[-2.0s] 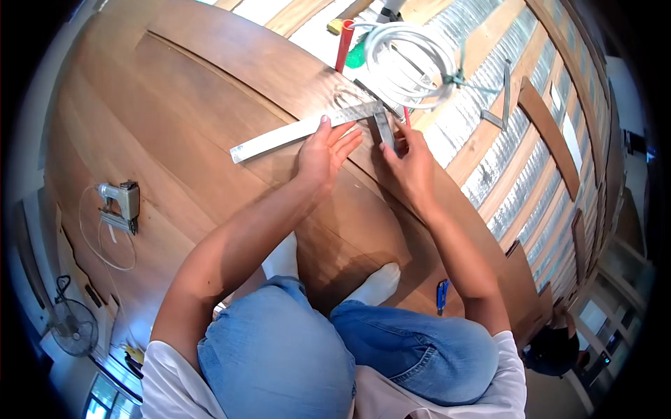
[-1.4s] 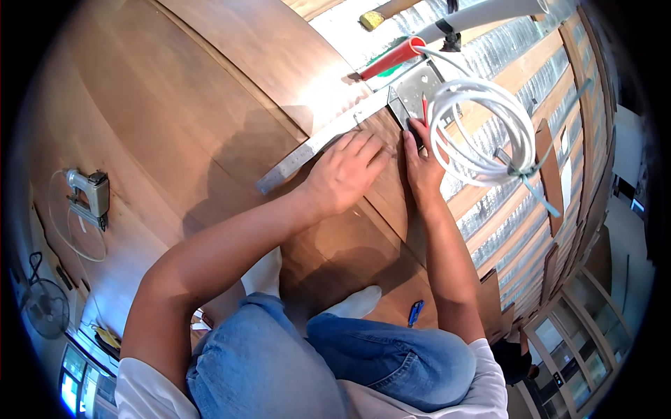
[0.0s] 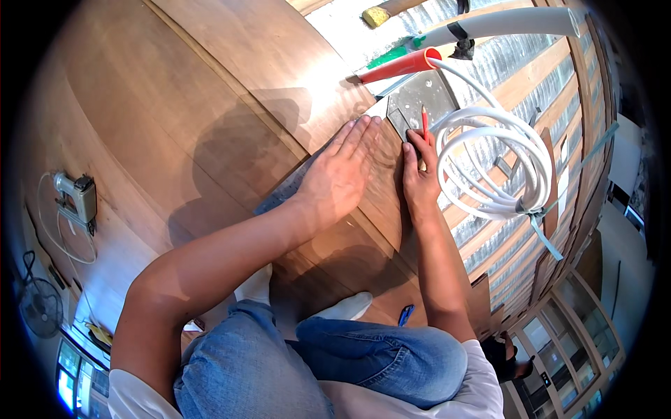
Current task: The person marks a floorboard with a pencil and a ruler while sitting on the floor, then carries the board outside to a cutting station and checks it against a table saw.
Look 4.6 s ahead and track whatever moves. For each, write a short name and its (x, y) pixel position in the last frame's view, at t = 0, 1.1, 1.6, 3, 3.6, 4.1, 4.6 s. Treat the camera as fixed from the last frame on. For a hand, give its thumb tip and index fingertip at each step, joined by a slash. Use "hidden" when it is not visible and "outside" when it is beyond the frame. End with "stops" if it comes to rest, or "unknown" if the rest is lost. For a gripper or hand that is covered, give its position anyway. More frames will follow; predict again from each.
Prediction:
metal try square ruler: (299, 180) (304, 170) (305, 168) (308, 165) (282, 226) (256, 178) (255, 211)
red pencil: (425, 126) (406, 100) (385, 100) hidden (398, 222) (423, 194) (441, 216)
long wooden floorboard: (341, 105) (341, 105) (341, 105) (341, 105) (341, 105) (347, 138) (344, 150)
right hand: (408, 146)/(410, 133) (412, 94)/(400, 101) (379, 96)/(379, 99) (397, 126)/(406, 108) (385, 241)/(389, 228) (377, 230)/(425, 188) (382, 260)/(432, 214)

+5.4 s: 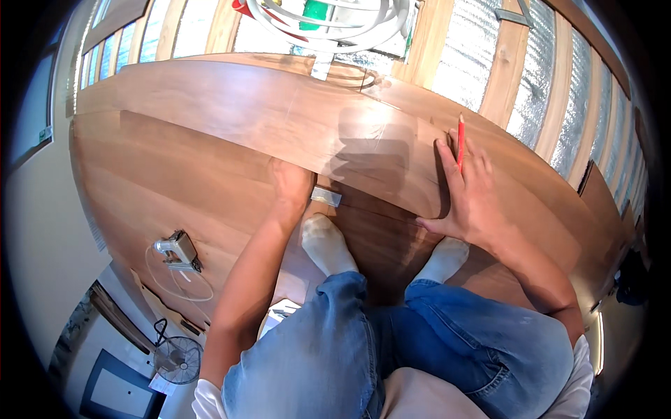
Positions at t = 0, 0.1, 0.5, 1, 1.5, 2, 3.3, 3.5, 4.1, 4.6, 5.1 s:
metal try square ruler: (325, 195) (327, 195) (325, 197) (327, 201) (327, 202) (327, 202) (326, 203) (327, 202) (323, 204) (323, 204) (369, 86)
long wooden floorboard: (341, 136) (343, 136) (343, 140) (348, 142) (349, 143) (349, 146) (350, 146) (352, 145) (355, 151) (360, 156) (360, 154)
left hand: (309, 145)/(306, 139) (312, 148)/(310, 142) (306, 148)/(305, 146) (307, 153)/(304, 147) (308, 153)/(307, 149) (311, 154)/(306, 146) (311, 155)/(306, 149) (311, 155)/(307, 149) (305, 157)/(302, 154) (302, 159)/(300, 150) (363, 182)/(363, 162)

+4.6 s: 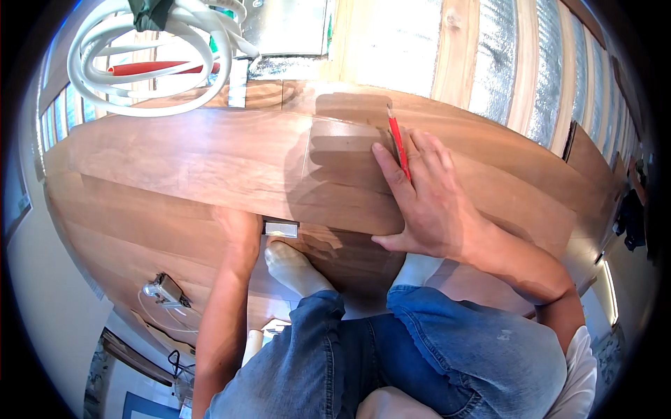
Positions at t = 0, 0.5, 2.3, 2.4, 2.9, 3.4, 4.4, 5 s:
metal try square ruler: (280, 228) (302, 92) (302, 91) (303, 92) (304, 92) (244, 241) (255, 197) (250, 194)
red pencil: (398, 144) (397, 143) (394, 143) (393, 144) (394, 144) (406, 103) (398, 97) (257, 139)
long wooden floorboard: (308, 170) (307, 170) (313, 165) (313, 165) (314, 166) (261, 146) (231, 152) (231, 152)
left hand: (249, 187)/(246, 178) (316, 197)/(312, 177) (322, 184)/(315, 161) (322, 186)/(314, 164) (320, 189)/(311, 167) (250, 268)/(233, 248) (267, 219)/(240, 195) (262, 206)/(239, 184)
right hand: (385, 234)/(379, 144) (387, 236)/(381, 145) (387, 234)/(379, 144) (387, 233)/(380, 144) (386, 232)/(380, 144) (396, 191)/(389, 107) (380, 165)/(373, 105) (281, 155)/(254, 143)

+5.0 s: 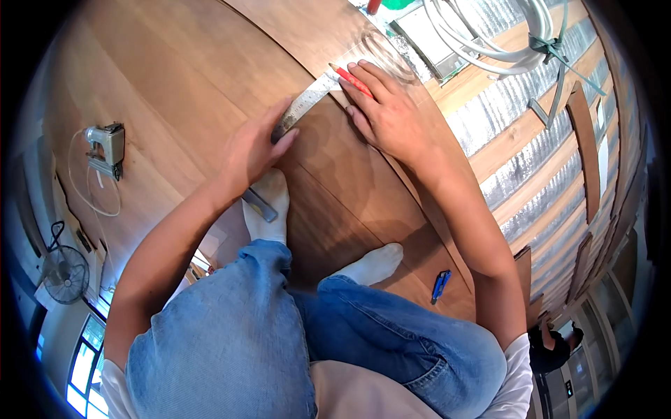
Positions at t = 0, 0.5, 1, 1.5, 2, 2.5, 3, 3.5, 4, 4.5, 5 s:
metal try square ruler: (294, 113) (309, 98) (309, 97) (313, 94) (313, 95) (311, 95) (312, 94) (312, 93) (328, 117) (340, 126) (353, 138)
red pencil: (352, 81) (351, 84) (350, 82) (381, 62) (380, 77) (370, 88) (366, 87) (362, 83) (434, 121) (427, 144) (416, 145)
left hand: (294, 131)/(292, 98) (314, 105)/(310, 82) (313, 105)/(310, 81) (313, 106)/(309, 81) (313, 105)/(310, 81) (311, 105)/(310, 82) (310, 104)/(310, 82) (310, 103)/(311, 81) (329, 127)/(326, 103) (348, 135)/(343, 117) (358, 147)/(355, 124)
right hand: (356, 108)/(348, 81) (353, 110)/(343, 86) (352, 110)/(342, 85) (357, 110)/(353, 77) (367, 91)/(361, 68) (361, 90)/(362, 73) (357, 88)/(357, 76) (354, 84)/(356, 76) (427, 117)/(424, 107) (421, 142)/(420, 130) (408, 144)/(409, 131)

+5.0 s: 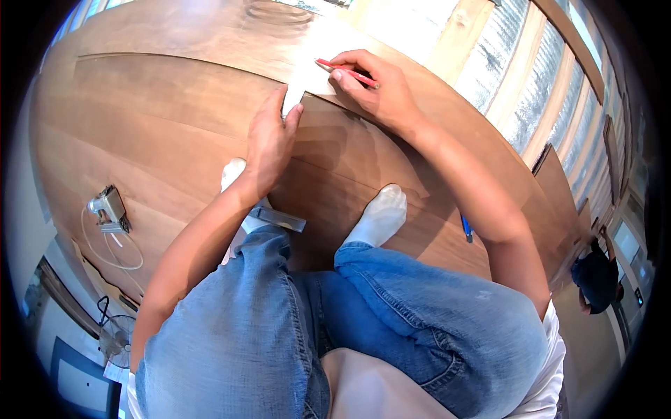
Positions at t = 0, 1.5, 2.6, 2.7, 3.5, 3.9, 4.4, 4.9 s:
metal try square ruler: (292, 100) (296, 99) (291, 102) (271, 99) (305, 85) (310, 79) stops
red pencil: (348, 72) (346, 76) (346, 64) (367, 67) (392, 107) (403, 87) (396, 84) (383, 79)
left hand: (300, 105)/(290, 86) (298, 107)/(290, 87) (299, 109)/(289, 89) (280, 104)/(267, 90) (245, 66)/(218, 66) (258, 69)/(233, 57) (266, 91)/(269, 65) (263, 100)/(282, 70)
right hand: (336, 75)/(334, 63) (337, 78)/(331, 67) (331, 62)/(324, 51) (345, 68)/(336, 57) (350, 123)/(362, 107) (361, 113)/(383, 93) (366, 113)/(382, 102) (369, 111)/(378, 103)

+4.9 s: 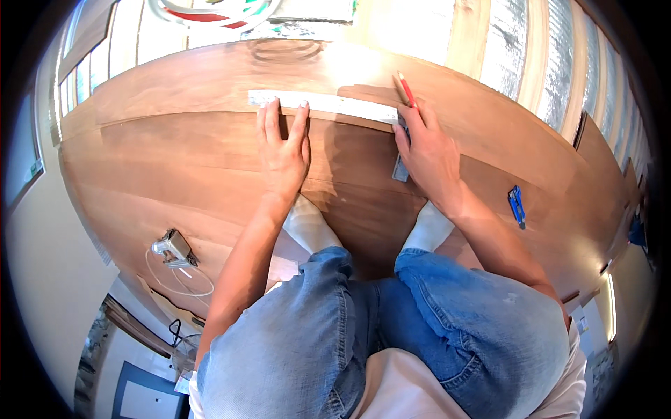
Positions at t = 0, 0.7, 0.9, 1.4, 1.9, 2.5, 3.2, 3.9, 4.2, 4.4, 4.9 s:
red pencil: (407, 91) (402, 97) (398, 96) (400, 96) (400, 94) (399, 94) (400, 94) (343, 90) (335, 94) (324, 87) (297, 72)
left hand: (299, 133)/(308, 104) (301, 134)/(314, 107) (298, 134)/(312, 106) (302, 134)/(314, 106) (302, 135)/(315, 105) (303, 135)/(315, 107) (301, 135)/(321, 107) stops
right hand: (401, 127)/(408, 118) (403, 127)/(407, 120) (401, 126)/(405, 119) (402, 126)/(406, 119) (401, 126)/(406, 120) (402, 127)/(404, 116) (403, 126)/(406, 116) (369, 103)/(351, 91) (356, 98)/(343, 91) (312, 86)/(299, 81) (316, 75)/(312, 67)

